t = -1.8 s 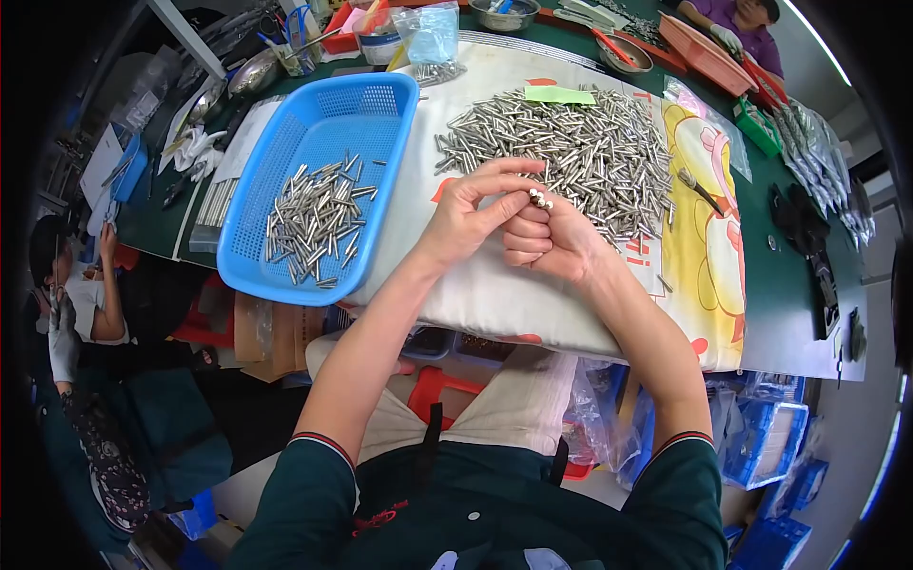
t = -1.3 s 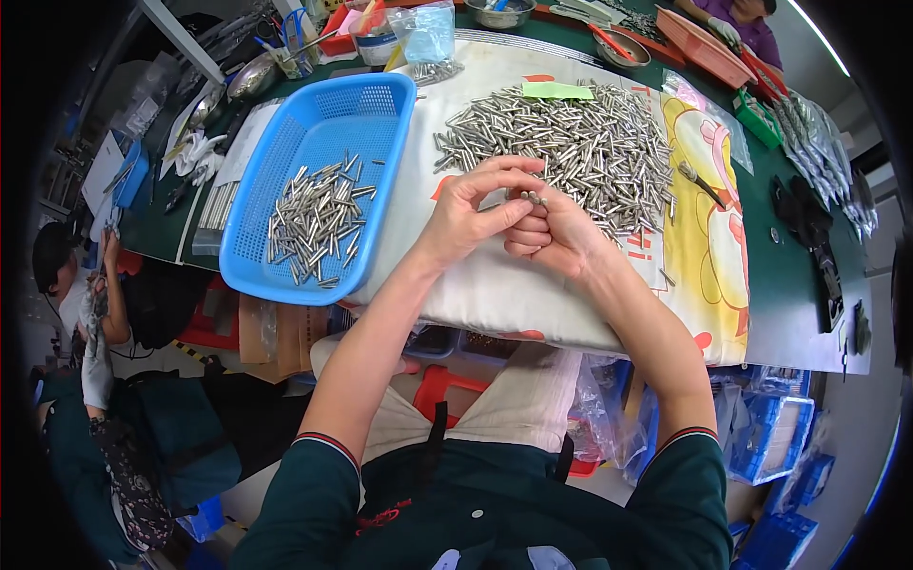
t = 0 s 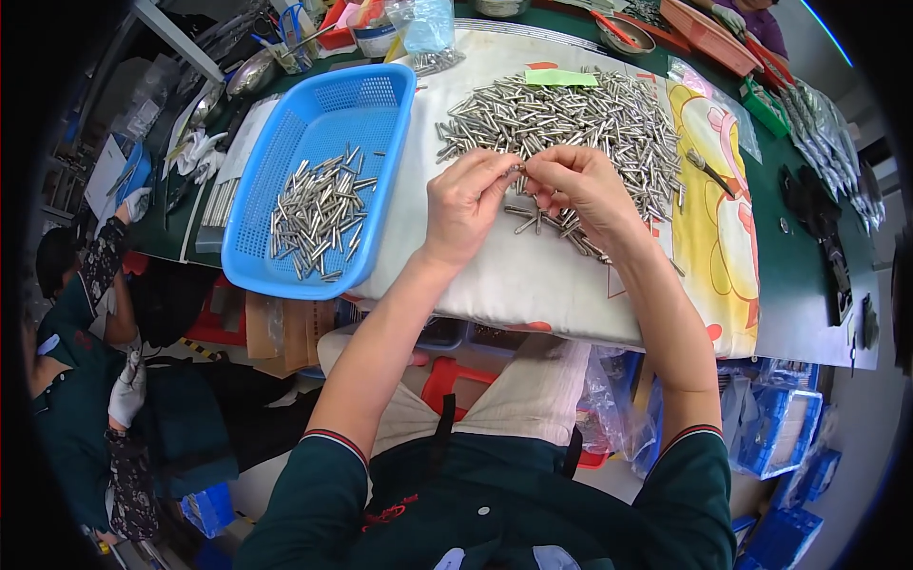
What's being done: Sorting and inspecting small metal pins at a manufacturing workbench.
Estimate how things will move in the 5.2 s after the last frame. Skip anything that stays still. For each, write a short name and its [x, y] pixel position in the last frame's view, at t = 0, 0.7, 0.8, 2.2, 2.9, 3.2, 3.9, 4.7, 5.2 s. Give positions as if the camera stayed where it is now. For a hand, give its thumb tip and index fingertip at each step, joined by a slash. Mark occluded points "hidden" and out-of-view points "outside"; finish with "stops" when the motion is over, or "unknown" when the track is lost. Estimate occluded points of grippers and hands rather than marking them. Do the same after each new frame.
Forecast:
small bunch of metal pins: [519, 168] [524, 169] [528, 170] hidden hidden [471, 237] [475, 237] stops
small dark-bladed knife: [710, 174] [710, 174] [710, 174] hidden hidden [540, 180] [505, 222] stops
left hand: [508, 174]/[512, 160] [507, 181]/[515, 168] [512, 187]/[519, 173] [493, 226]/[484, 225] [485, 244]/[480, 240] [470, 243]/[469, 234] stops
right hand: [526, 167]/[523, 177] [525, 169]/[527, 181] [526, 175]/[531, 184] [693, 140]/[695, 125] [750, 133]/[753, 124] [579, 99]/[575, 140] [544, 137]/[545, 189] stops

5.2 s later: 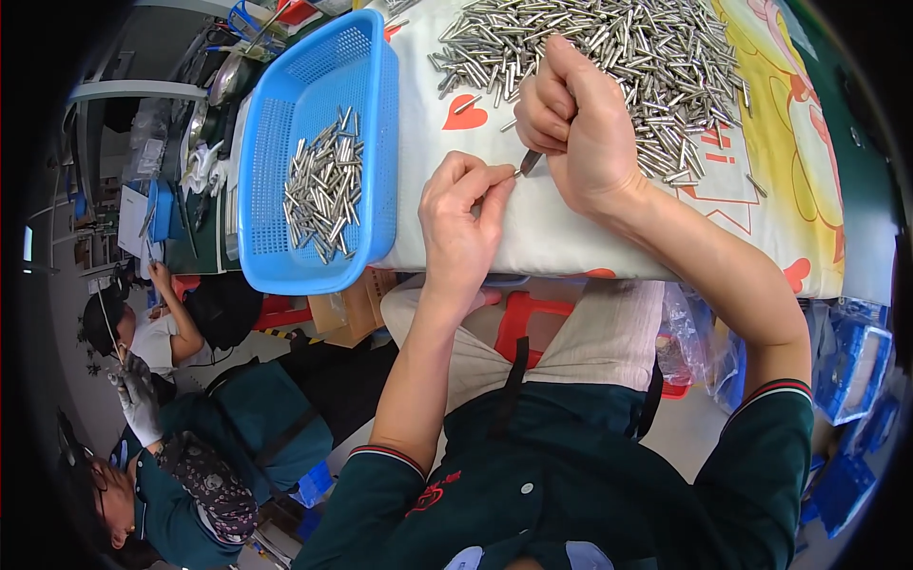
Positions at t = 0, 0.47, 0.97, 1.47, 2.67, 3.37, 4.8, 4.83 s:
small dark-bladed knife: [534, 157] [529, 158] [523, 165] hidden [765, 70] stops
left hand: [504, 184]/[505, 176] [506, 187]/[504, 178] [502, 185]/[503, 177] [506, 180]/[509, 172] [259, 202]/[251, 184] [478, 127]/[479, 124] [544, 126]/[540, 121] [544, 125]/[539, 121]
right hand: [551, 41]/[567, 106] [547, 49]/[567, 113] [505, 60]/[539, 131] unknown

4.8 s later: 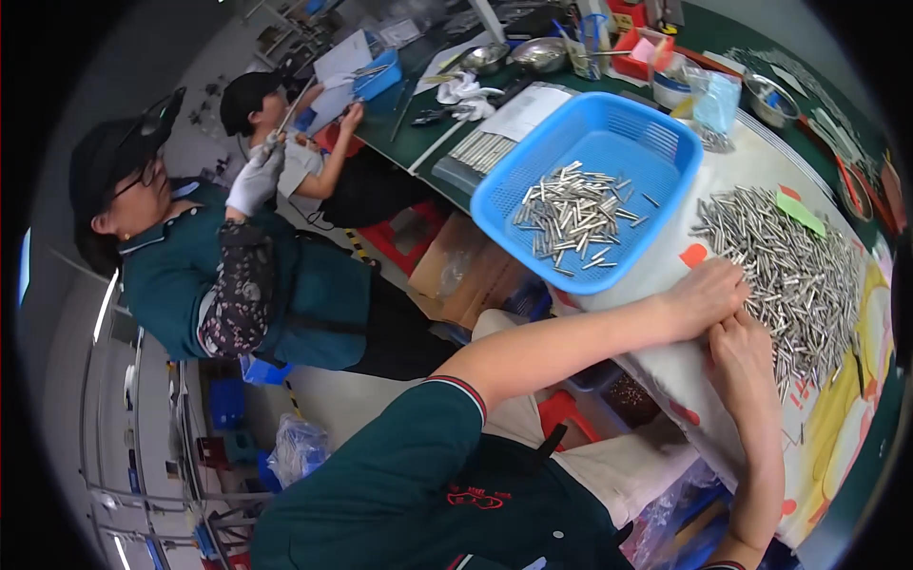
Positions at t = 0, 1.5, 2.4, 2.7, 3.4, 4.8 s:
left hand: [724, 304]/[723, 299] [727, 276]/[735, 276] [715, 286]/[726, 280] stops
right hand: [715, 349]/[715, 342] [720, 329]/[721, 331] [726, 290]/[727, 278] [723, 289]/[728, 280] [719, 292]/[737, 284] [720, 296]/[729, 282]

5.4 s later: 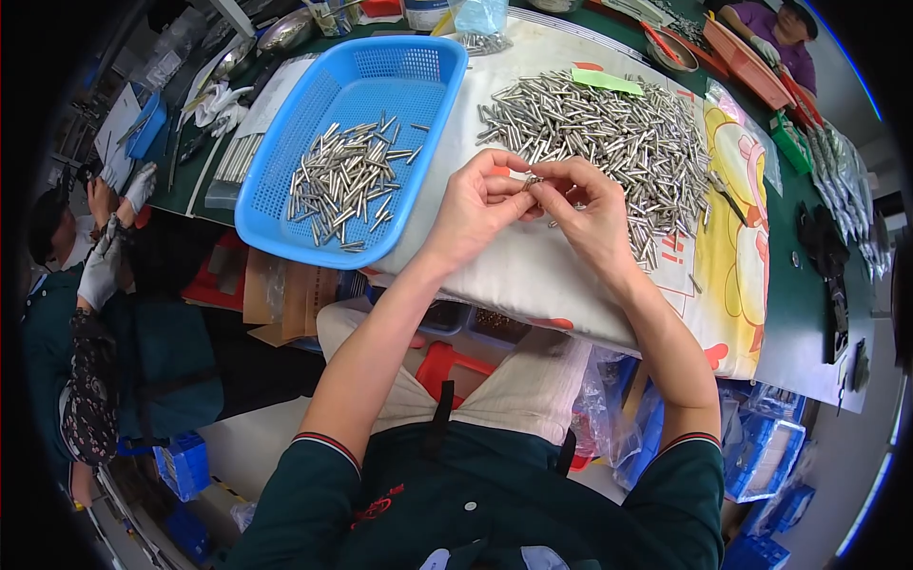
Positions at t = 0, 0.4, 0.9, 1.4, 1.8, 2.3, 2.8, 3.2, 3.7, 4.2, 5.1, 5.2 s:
small bunch of metal pins: [531, 180] [529, 186] [533, 190] [550, 192] [567, 195] [551, 206] [551, 208] [551, 199] [534, 217] [535, 216] hidden hidden
left hand: [526, 194]/[523, 168] [531, 201]/[528, 163] [535, 205]/[523, 163] [543, 234]/[546, 172] [535, 204]/[536, 161] [540, 214]/[552, 198] [538, 214]/[552, 201] [526, 196]/[535, 182] [543, 224]/[546, 243] [528, 227]/[536, 241] [509, 197]/[513, 183] [506, 190]/[509, 177]
right hand: [533, 192]/[530, 177] [535, 186]/[533, 187] [551, 169]/[535, 187] [516, 200]/[524, 214] [544, 157]/[570, 207] [526, 184]/[543, 217] [526, 185]/[539, 217] [551, 158]/[549, 206] [525, 179]/[532, 213] [600, 139]/[583, 190] [569, 164]/[569, 162] [559, 170]/[561, 167]

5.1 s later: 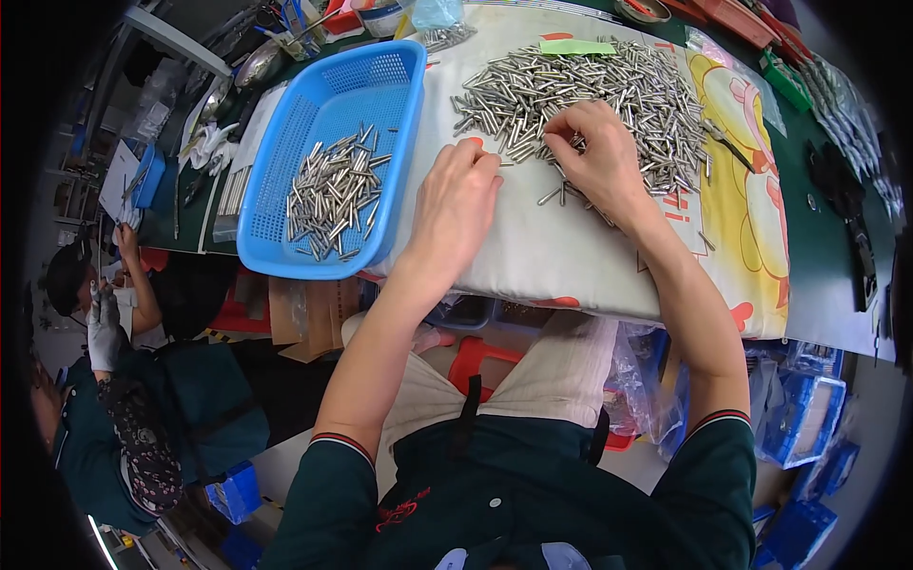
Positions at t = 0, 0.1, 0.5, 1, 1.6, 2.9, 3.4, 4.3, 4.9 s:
left hand: [495, 181]/[496, 166] [493, 174]/[493, 161] [480, 169]/[476, 164] [481, 173]/[479, 166] [508, 154]/[512, 151] [507, 141]/[506, 133] [506, 144]/[507, 136] [507, 148]/[519, 140] [502, 145]/[519, 147]
right hand: [552, 137]/[552, 134] [543, 144]/[545, 141] [527, 174]/[530, 169] [535, 187]/[526, 177] [554, 127]/[553, 122] [530, 141]/[529, 128] [523, 148]/[520, 135] [524, 148]/[525, 154] [525, 150]/[528, 147]

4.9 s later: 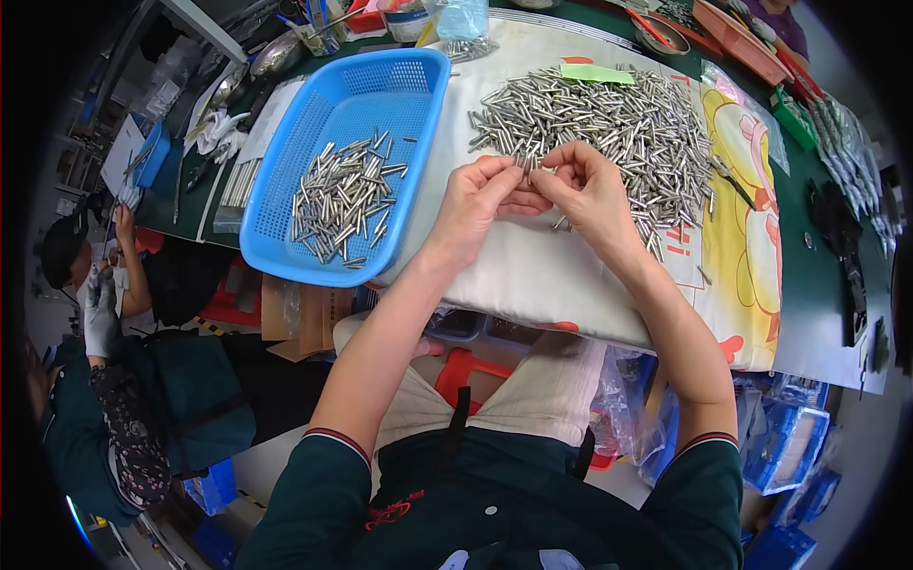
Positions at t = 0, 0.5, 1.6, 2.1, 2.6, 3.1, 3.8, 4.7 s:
small bunch of metal pins: [526, 165] [529, 181] [551, 217] [645, 140] [639, 142] [591, 150] hidden hidden
left hand: [514, 168]/[529, 172] [512, 169]/[536, 182] [540, 209]/[552, 225] [525, 186]/[547, 209] [529, 193]/[549, 207] [528, 180]/[554, 191] [530, 172]/[544, 175] [490, 207]/[492, 195]
right hand: [535, 175]/[538, 172] [532, 171]/[534, 172] [535, 175]/[551, 209] [626, 113]/[645, 166] [623, 114]/[639, 165] [579, 111]/[587, 151] [509, 78]/[515, 79] [554, 166]/[556, 162]

